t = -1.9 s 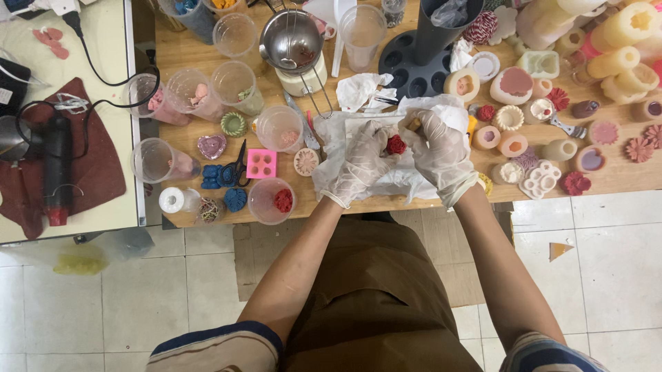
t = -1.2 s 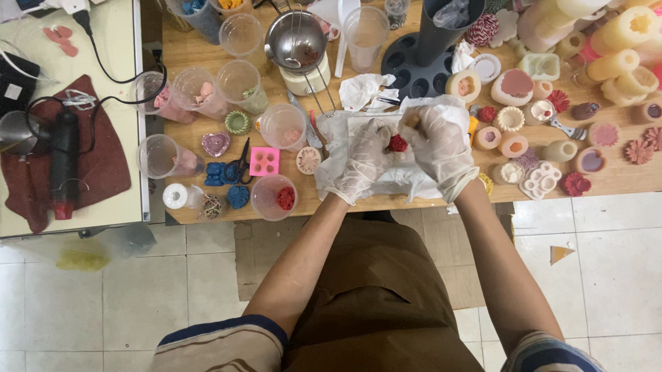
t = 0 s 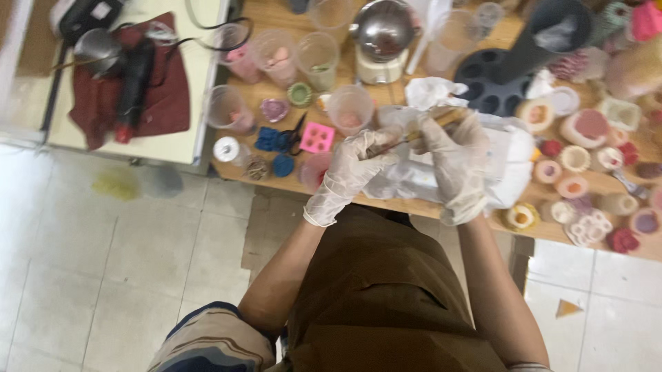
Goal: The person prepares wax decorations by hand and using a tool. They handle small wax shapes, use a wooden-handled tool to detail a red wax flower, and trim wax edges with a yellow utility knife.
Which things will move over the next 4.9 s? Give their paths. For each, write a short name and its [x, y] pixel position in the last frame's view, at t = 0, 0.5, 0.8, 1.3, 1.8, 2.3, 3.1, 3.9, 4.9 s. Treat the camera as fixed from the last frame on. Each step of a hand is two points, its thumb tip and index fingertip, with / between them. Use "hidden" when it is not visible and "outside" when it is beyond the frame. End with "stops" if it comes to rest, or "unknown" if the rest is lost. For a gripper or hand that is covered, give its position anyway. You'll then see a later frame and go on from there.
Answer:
red wax flower: [459, 150] [461, 150] [461, 150] [461, 150] [461, 150] [461, 150] [466, 145] [325, 158] [317, 163]
wooden-handled awl: [429, 126] [377, 136] [382, 140] [356, 148] [365, 147] [485, 123] [552, 151] [372, 162] [359, 163]
left hand: [395, 160]/[395, 136] [329, 171]/[327, 166] [332, 178]/[330, 170] [326, 168]/[323, 160] [334, 173]/[331, 168] [331, 172]/[327, 168] [470, 161]/[467, 131] [304, 158]/[327, 138] [302, 161]/[315, 145]
right hand: [428, 121]/[436, 117] [369, 131]/[373, 128] [376, 129]/[381, 128] [347, 142]/[354, 139] [356, 142]/[360, 140] [474, 116]/[478, 115] [558, 139]/[561, 137] [368, 157]/[374, 147] [350, 168]/[352, 163]

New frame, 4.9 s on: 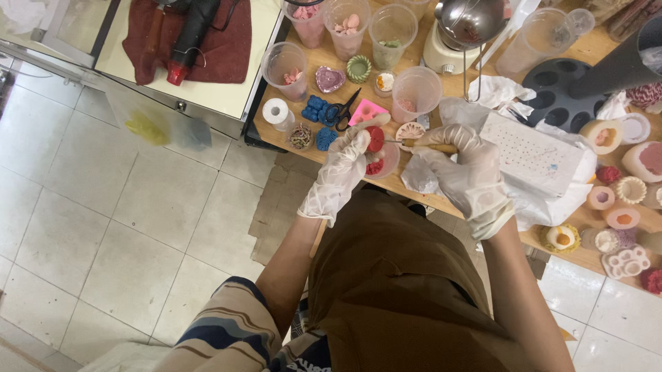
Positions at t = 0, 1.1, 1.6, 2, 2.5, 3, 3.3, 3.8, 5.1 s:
red wax flower: [373, 139] [377, 145] [378, 147] [377, 152] [357, 148] [361, 145] [374, 153] [366, 151] [387, 157]
wooden-handled awl: [430, 146] [430, 151] [428, 154] [421, 154] [421, 156] [418, 157] [422, 159] [441, 156] [426, 167]
left hand: [363, 133]/[377, 121] [371, 139]/[377, 135] [374, 142]/[379, 139] [376, 144]/[381, 139] [357, 139]/[364, 134] [351, 133]/[370, 133] [368, 139]/[383, 147] [369, 142]/[380, 143] [394, 167]/[396, 142]
right hand: [420, 148]/[423, 144] [417, 150]/[424, 143] [410, 150]/[412, 146] [417, 150]/[415, 152] [427, 148]/[424, 153] [421, 152]/[419, 156] [410, 152]/[413, 150] [430, 151]/[434, 150] [404, 161]/[425, 155]

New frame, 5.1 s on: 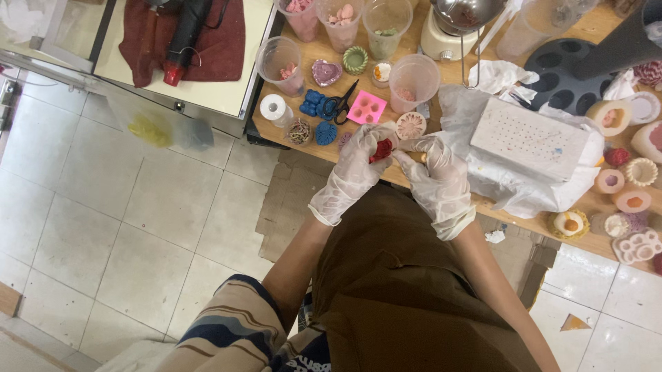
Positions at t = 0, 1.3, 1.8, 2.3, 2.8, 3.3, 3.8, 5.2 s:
red wax flower: [382, 149] [496, 128] [508, 135] stops
wooden-handled awl: [420, 157] [592, 158] [482, 138] [474, 138] [459, 133] [443, 120] [417, 119] [560, 155]
small clear cup of wicks: [300, 132] [300, 132] [300, 132] [300, 132] [296, 133] [298, 136] [285, 111] [511, 139]
white thread spool: [276, 110] [276, 110] [276, 110] [276, 110] [276, 110] [275, 124] [305, 125] [305, 125]
left hand: [389, 159]/[389, 134] [507, 144]/[519, 106] [432, 143]/[435, 130] [383, 152]/[377, 144] [307, 142]/[274, 118] [311, 142]/[284, 123] [297, 114]/[271, 97] [504, 168]/[517, 111]
right hand: [397, 153]/[418, 145] [628, 153]/[610, 157] [495, 129]/[487, 137] [487, 126]/[480, 135] [465, 127]/[456, 120] [436, 123]/[428, 124] [409, 129]/[401, 125] [541, 144]/[518, 121]

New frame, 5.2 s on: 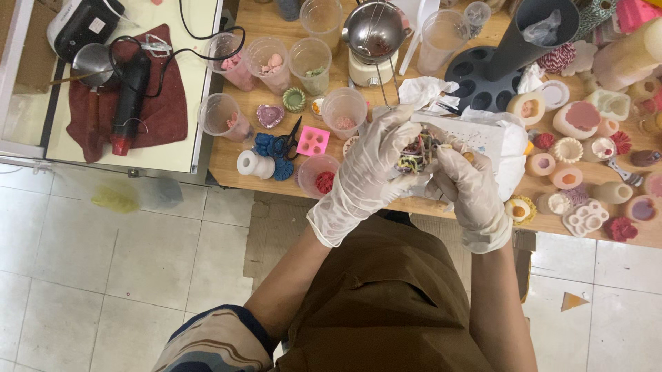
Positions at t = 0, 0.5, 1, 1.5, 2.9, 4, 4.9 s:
wooden-handled awl: [467, 157] [469, 159] [434, 175] [444, 174] [469, 176] [576, 176] [552, 167]
small clear cup of wicks: [416, 152] [413, 153] [411, 164] [419, 166] [426, 176] [505, 141] [500, 133]
left hand: [423, 176]/[414, 129] [418, 177]/[415, 145] [415, 168]/[417, 146] [418, 175]/[418, 148] [436, 197]/[429, 172] [507, 166]/[497, 141] [495, 168]/[501, 157]
right hand: [447, 150]/[429, 133] [437, 152]/[425, 135] [439, 168]/[418, 133] [447, 159]/[463, 139] [448, 185]/[448, 163] [590, 178]/[585, 178] [522, 148]/[507, 135]

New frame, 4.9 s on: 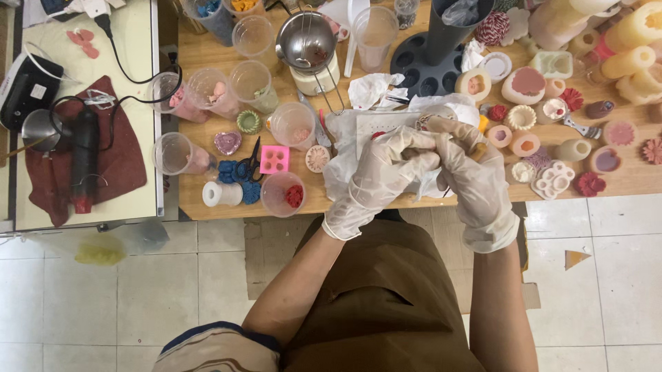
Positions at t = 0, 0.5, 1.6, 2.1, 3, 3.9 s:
red wax flower: [379, 136] hidden [390, 145] [387, 148] [380, 153] [386, 163]
wooden-handled awl: [477, 152] [481, 166] [436, 174] [432, 175] [509, 155] [474, 149]
short candle wick with metal tab: [434, 151] [419, 154] [404, 155] [397, 156] [383, 161] [387, 171]
left hand: [429, 161]/[433, 149] [406, 146]/[410, 143] [377, 150]/[398, 128] [380, 160]/[392, 127] [356, 138]/[387, 126] [364, 145]/[397, 145]
right hand: [444, 140]/[432, 128] [438, 150]/[435, 141] [406, 159]/[412, 152] [403, 159]/[413, 144] [583, 152]/[478, 164] [443, 139]/[435, 146]

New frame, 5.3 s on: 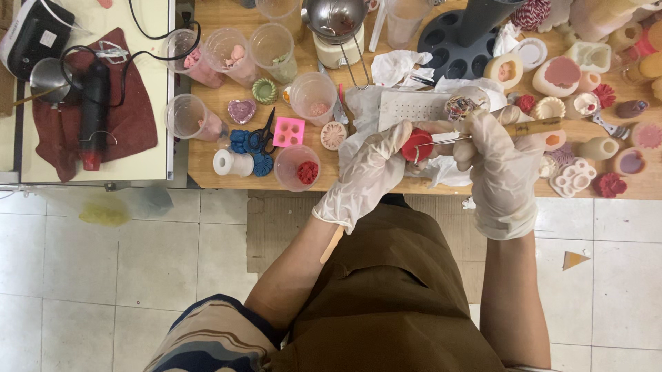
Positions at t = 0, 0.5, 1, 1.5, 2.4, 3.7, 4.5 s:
red wax flower: [417, 145] [415, 141] [418, 144] [415, 142] [416, 142] [408, 132] [415, 141]
wooden-handled awl: [514, 129] [514, 137] [515, 134] [503, 152] [513, 143] [517, 148] [511, 137]
short candle wick with metal tab: [417, 153] [411, 149] [409, 146] [411, 150] [414, 150] [408, 140] [415, 149]
left hand: [397, 124]/[416, 124] [392, 117]/[415, 126] [394, 122]/[420, 134] [393, 123]/[431, 125] [399, 116]/[428, 118] [395, 113]/[424, 118] [399, 117]/[432, 117]
right hand: [482, 117]/[468, 126] [485, 120]/[480, 128] [485, 119]/[478, 123] [467, 132]/[468, 130] [484, 125]/[465, 132] [485, 134]/[476, 142] [481, 122]/[468, 127]

